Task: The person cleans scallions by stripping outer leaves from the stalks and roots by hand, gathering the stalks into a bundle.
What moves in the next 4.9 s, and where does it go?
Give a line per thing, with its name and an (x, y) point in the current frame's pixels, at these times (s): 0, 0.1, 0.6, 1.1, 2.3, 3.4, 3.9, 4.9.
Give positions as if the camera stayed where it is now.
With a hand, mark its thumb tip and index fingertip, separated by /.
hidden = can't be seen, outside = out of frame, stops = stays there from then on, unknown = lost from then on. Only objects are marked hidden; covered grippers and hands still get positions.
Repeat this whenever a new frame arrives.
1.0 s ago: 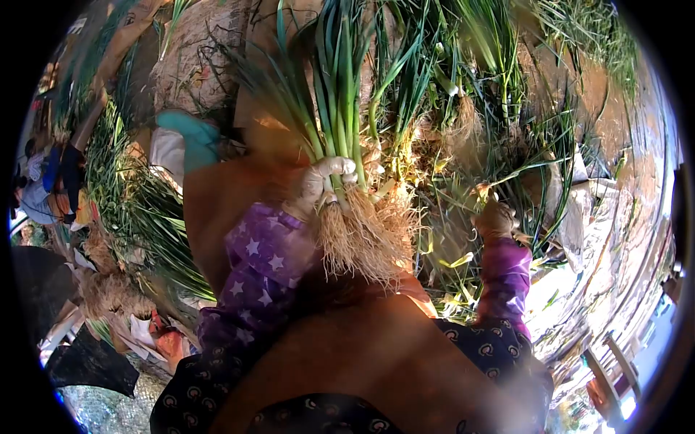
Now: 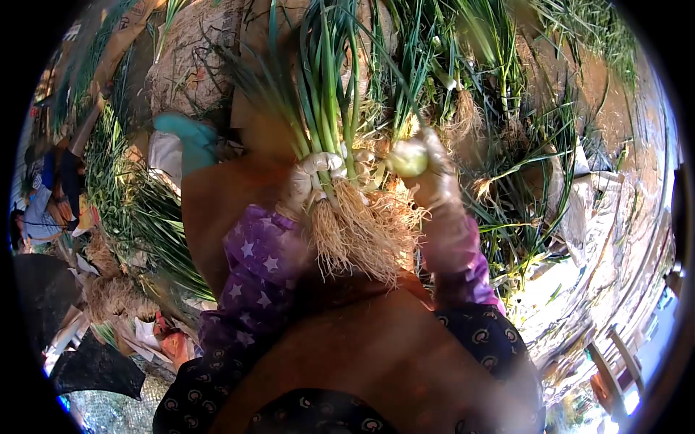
bundle of scallions: (329, 141) (326, 142) (334, 154) (339, 135) (324, 141) (328, 134) (293, 145) (242, 125)
slender scallion with roots: (404, 100) (404, 100) (404, 100) (404, 100) (398, 87) (389, 117) (373, 88) (270, 56)
long thin scallion leaf: (406, 92) (435, 100) hidden hidden hidden hidden hidden hidden
left hand: (325, 154)/(348, 146) (322, 156)/(347, 146) (321, 162)/(343, 157) (339, 151)/(366, 138) (343, 170)/(360, 163) (334, 153)/(346, 160) (304, 168)/(326, 156) (252, 141)/(272, 126)
right hand: (420, 128)/(415, 130) (454, 156)/(444, 150) (336, 124)/(338, 88) (388, 272)/(382, 252) (391, 111)/(373, 115) (440, 157)/(417, 173) (462, 148)/(456, 152) (436, 76)/(431, 73)

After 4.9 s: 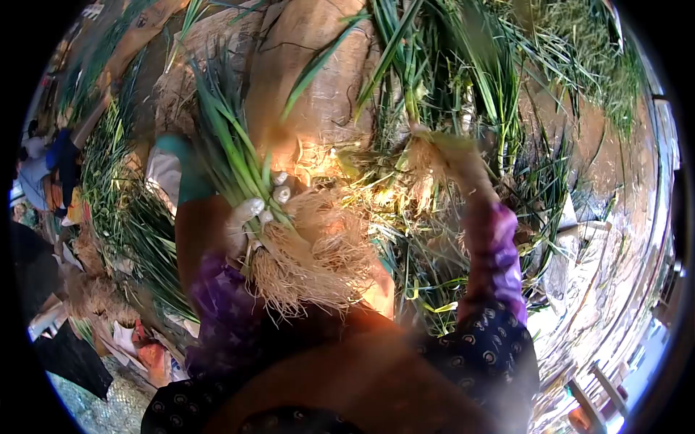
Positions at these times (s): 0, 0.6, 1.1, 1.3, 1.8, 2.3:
bundle of scallions: (250, 182) (266, 198) (300, 219) (296, 216) (281, 206) (299, 214)
slender scallion with roots: (285, 117) (304, 138) (333, 184) (325, 183) (304, 177) (323, 186)
thick leafy scallion with roots: (409, 92) (402, 101) (361, 166) (352, 171) (333, 169) (352, 163)
left hand: (259, 202)/(278, 187) (285, 218)/(301, 199) (321, 250)/(339, 236) (312, 244)/(328, 229) (304, 226)/(317, 224) (316, 236)/(335, 225)
right hand: (440, 143)/(434, 138) (396, 137)/(406, 132) (362, 197)/(348, 196) (383, 160)/(373, 156) (436, 230)/(425, 233) (338, 191)/(352, 195)

